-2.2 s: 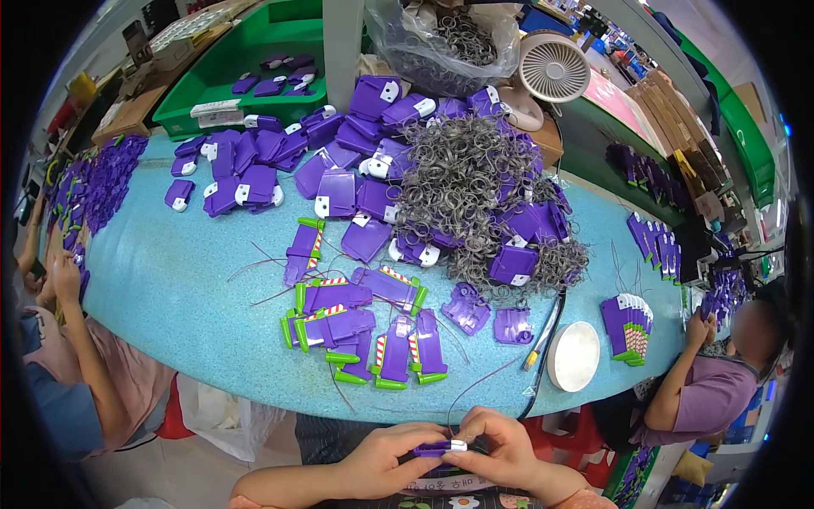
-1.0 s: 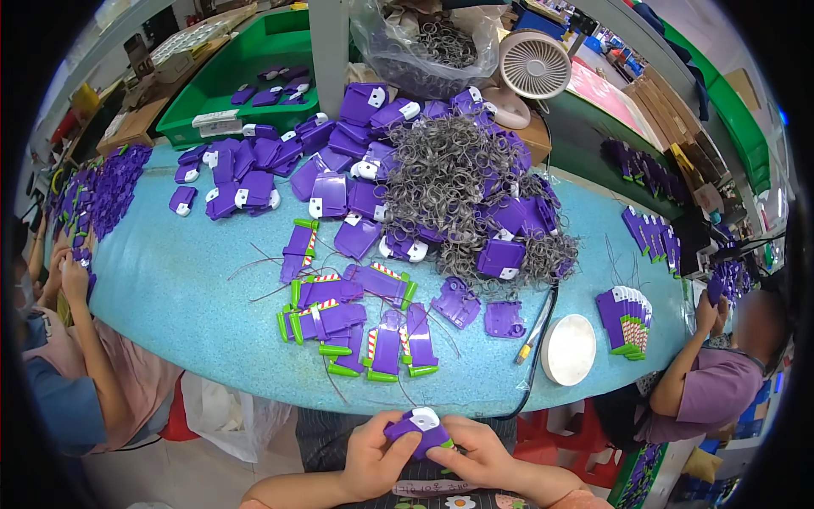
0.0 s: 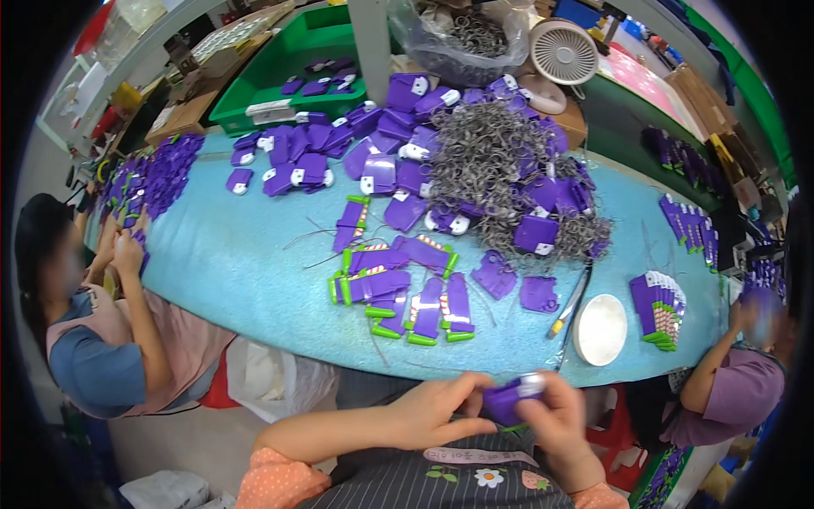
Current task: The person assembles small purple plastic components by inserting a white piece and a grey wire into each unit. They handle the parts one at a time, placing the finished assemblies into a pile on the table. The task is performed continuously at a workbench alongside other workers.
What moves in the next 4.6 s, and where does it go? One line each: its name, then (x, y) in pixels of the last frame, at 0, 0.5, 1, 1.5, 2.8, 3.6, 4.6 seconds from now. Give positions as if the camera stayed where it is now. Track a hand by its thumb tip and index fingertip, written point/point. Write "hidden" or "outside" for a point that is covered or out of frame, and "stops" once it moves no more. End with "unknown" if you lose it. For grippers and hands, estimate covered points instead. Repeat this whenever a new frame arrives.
assembled purple toy wing with white tip: (511, 400) (653, 300) (632, 307) stops
purple cover with white tip: (378, 174) (395, 175) (459, 411) (480, 376) (520, 335) stops
purple base plate: hidden hidden hidden hidden (444, 346) (471, 382) (471, 385)
purple wing with green tip and stripes: (457, 307) (457, 307) (457, 307) (457, 307) (450, 383) (463, 420) (468, 422)
left hand: (488, 427)/(488, 391) (371, 188)/(379, 152) (437, 397)/(451, 396) (466, 405)/(478, 358) (439, 352)/(454, 338) (466, 386)/(478, 372) (468, 400)/(481, 379)
right hand: (520, 405)/(521, 385) (667, 302)/(673, 291) (497, 435)/(516, 354) (470, 405)/(495, 351) (472, 410)/(460, 397) (545, 355)/(528, 343) (498, 376)/(509, 375)

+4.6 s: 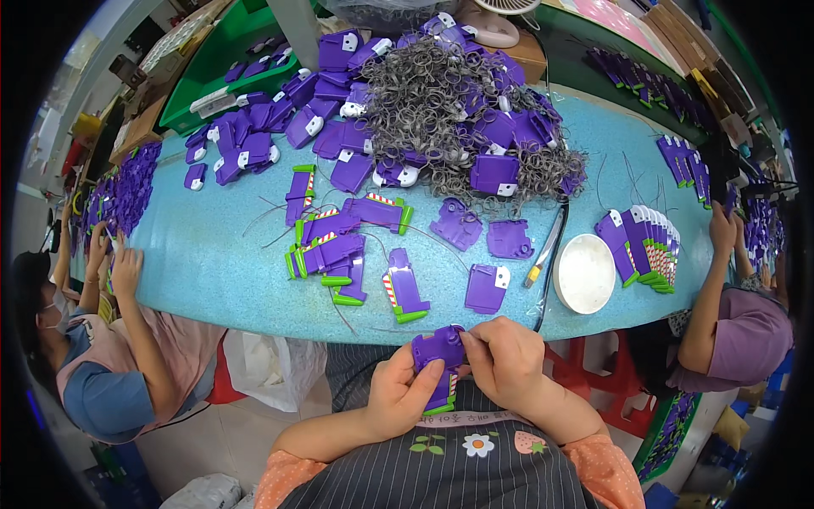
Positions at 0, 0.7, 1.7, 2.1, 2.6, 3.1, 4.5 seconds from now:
purple base plate: (438, 349) (453, 336) (448, 311) (431, 308) (376, 307) (395, 291) (462, 341)
purple wing with green tip and stripes: (439, 389) hidden hidden (432, 359) (390, 357) (406, 336) (446, 394)
grey wire spring: hidden hidden hidden hidden hidden (528, 286) (484, 332)
left hand: (437, 366)/(449, 340) (450, 355)/(452, 330) (449, 331)/(442, 309) (433, 330)/(433, 302) (379, 326)/(381, 297) (401, 308)/(398, 284) (455, 366)/(471, 331)
right hand: (466, 336)/(477, 335) (479, 322)/(487, 330) (457, 313)/(454, 294) (446, 320)/(442, 307) (468, 245)/(492, 233) (525, 249)/(540, 251) (497, 344)/(499, 342)

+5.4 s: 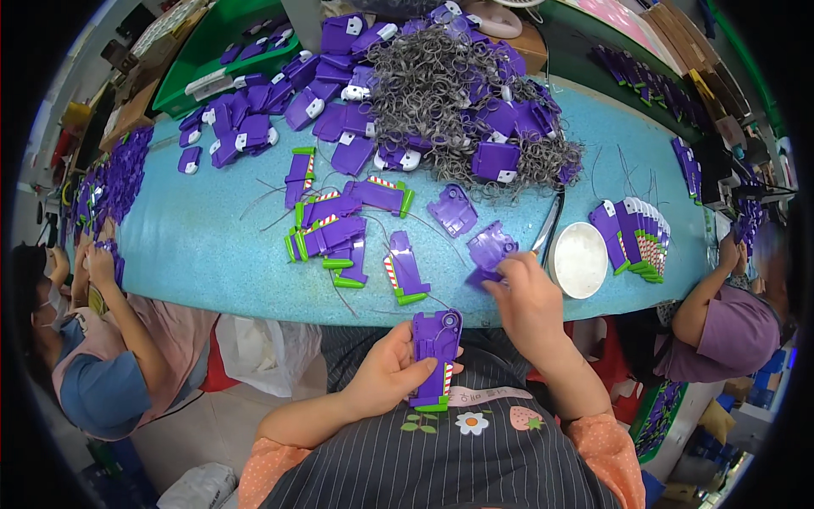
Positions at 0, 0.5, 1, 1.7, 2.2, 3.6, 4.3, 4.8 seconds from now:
purple cover with white tip: (488, 276) (452, 346) (456, 337) (457, 328) (420, 296) (556, 303) (486, 349) (484, 328)
purple wing with green tip and stripes: (432, 380) (442, 392) (443, 381) (452, 363) (439, 334) (542, 320) hidden hidden
left hand: (436, 360)/(444, 325) (446, 378)/(458, 333) (443, 354)/(455, 332) (449, 340)/(454, 321) (417, 301)/(428, 286) (498, 344)/(502, 296) (467, 355)/(481, 337) (485, 347)/(489, 323)
right hand: (488, 294)/(503, 272) (467, 348)/(459, 307) (470, 340)/(478, 291) (470, 342)/(476, 318) (455, 349)/(455, 349) (550, 320)/(560, 304) (514, 350)/(503, 306) (513, 340)/(523, 325)

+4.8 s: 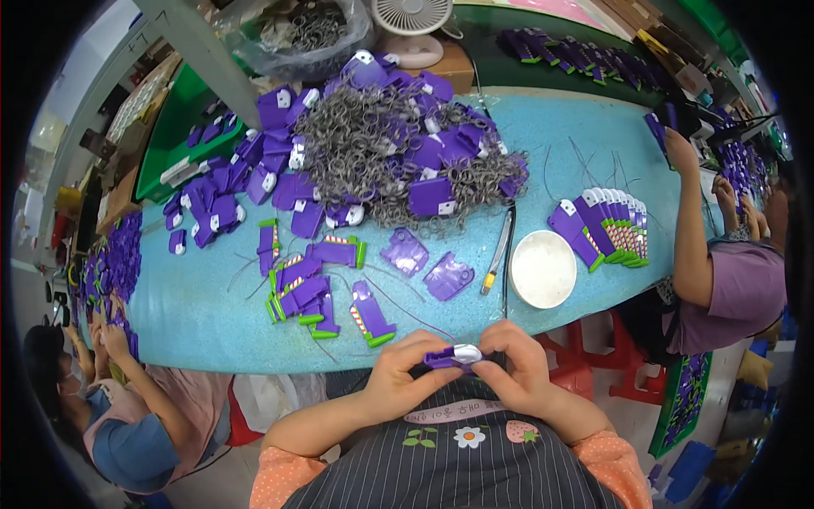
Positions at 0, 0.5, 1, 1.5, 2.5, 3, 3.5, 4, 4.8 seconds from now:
purple cover with white tip: (453, 356) (570, 221) (569, 207) (588, 210) stops
purple wing with green tip and stripes: hidden (587, 248) (596, 245) (605, 242) stops
purple cover with white tip: (431, 196) (440, 194) (437, 206) (422, 205) (422, 281) (422, 314) stops
purple base plate: hidden hidden hidden hidden (295, 302) (328, 301) (342, 302) (418, 369) (393, 367)
purple wing with green tip and stripes: (369, 314) (369, 314) (369, 314) (369, 314) (372, 311) (381, 300) (373, 339) (403, 411) (400, 402)
left hand: (455, 374)/(455, 351) (426, 219)/(431, 179) (424, 223)/(416, 208) (405, 209)/(397, 202) (299, 303)/(307, 291) (324, 306)/(325, 287) (340, 310)/(355, 304) (406, 373)/(425, 363) (396, 380)/(404, 357)
right hand: (481, 363)/(487, 348) (588, 223)/(595, 222) (572, 219)/(586, 212) (587, 225)/(619, 201) (393, 330)/(387, 280) (401, 329)/(395, 316) (410, 343)/(400, 326) (444, 303)/(425, 290) (425, 357)/(424, 349)

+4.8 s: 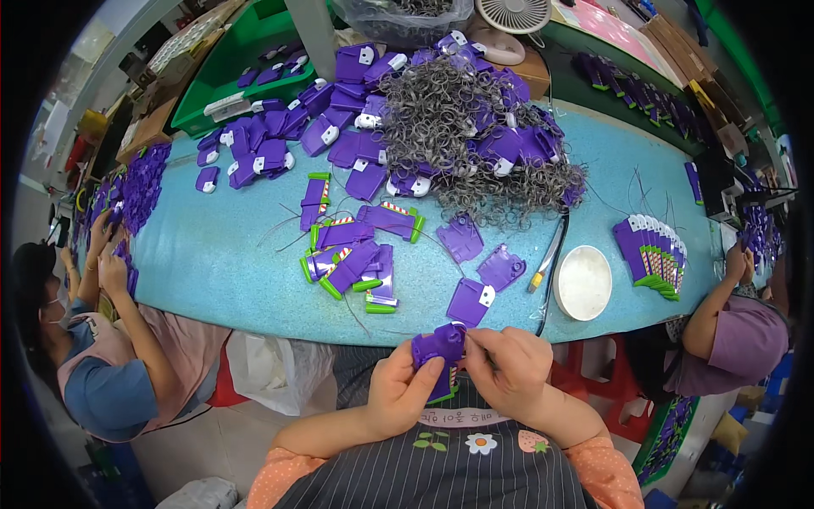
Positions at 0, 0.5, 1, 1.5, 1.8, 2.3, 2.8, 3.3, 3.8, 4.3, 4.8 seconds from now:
purple base plate: (438, 346) (468, 305) (441, 294) (436, 316) (429, 312) (432, 318) (412, 316) (400, 306) (400, 309) (403, 303) (430, 287)
purple wing with green tip and stripes: (443, 383) (441, 375) (440, 368) (439, 362) (433, 351) (438, 356) (426, 351) (415, 341) (420, 349) (421, 343) (451, 340)
grey wire spring: hidden hidden hidden hidden hidden hidden hidden (534, 227) (546, 155) (537, 149) (524, 236)
left hand: (438, 361)/(448, 338) (463, 348)/(468, 322) (444, 319)/(435, 296) (434, 333)/(438, 314) (428, 332)/(439, 304) (430, 335)/(442, 312) (412, 332)/(421, 309) (401, 321)/(407, 297) (402, 326)/(408, 301) (405, 319)/(412, 298) (431, 304)/(439, 274)
right hand: (473, 341)/(477, 331) (484, 294)/(475, 289) (448, 299)/(450, 283) (445, 327)/(442, 321) (432, 319)/(433, 315) (524, 229)/(538, 229) (527, 285)/(527, 280) (544, 234)/(545, 231) (590, 143)/(578, 138) (551, 143)/(546, 151) (535, 240)/(536, 243)

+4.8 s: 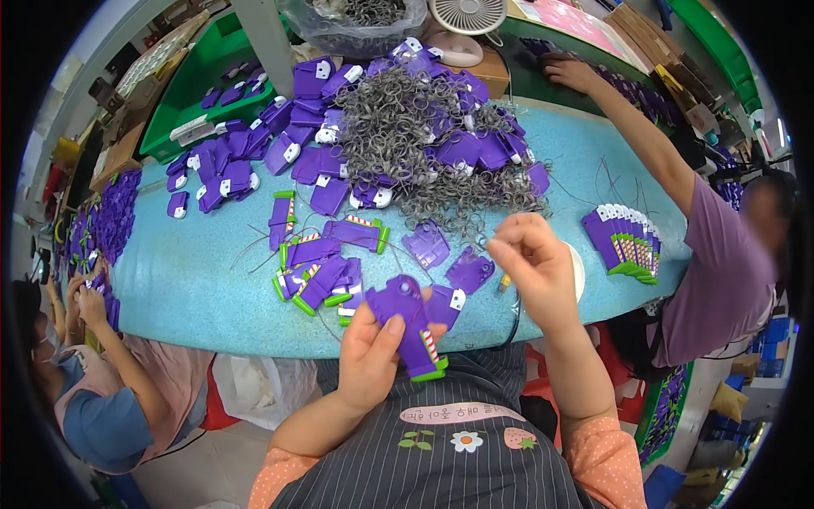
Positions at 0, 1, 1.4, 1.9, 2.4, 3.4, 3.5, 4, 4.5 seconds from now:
purple cover with white tip: (445, 305) (445, 305) (445, 305) (445, 305) (445, 305) (452, 361) (444, 364) (439, 352) (432, 358)
purple base plate: (396, 300) (445, 300) (410, 301) (442, 329) (464, 340) (428, 362) (424, 364) hidden hidden
purple wing with green tip and stripes: (420, 351) (443, 324) (418, 346) (443, 373) (457, 379) (433, 408) (435, 408) (433, 401) (430, 392)
grey wire spring: (485, 242) (477, 287) (576, 283) (565, 302) (486, 331) hidden hidden hidden hidden
left hand: (398, 317)/(403, 286) (434, 323)/(437, 302) (412, 316)/(418, 292) (440, 351)/(452, 324) (455, 365)/(470, 336) (434, 390)/(441, 350) (440, 394)/(447, 353) (436, 366)/(434, 363) (427, 370)/(432, 350)
right hand: (496, 244)/(498, 247) (498, 274)/(490, 279) (587, 282)/(596, 293) (574, 301)/(576, 309) (496, 341)/(498, 339) (467, 361)/(460, 341) (458, 362)/(448, 340) (448, 359)/(452, 323) (441, 357)/(448, 350)

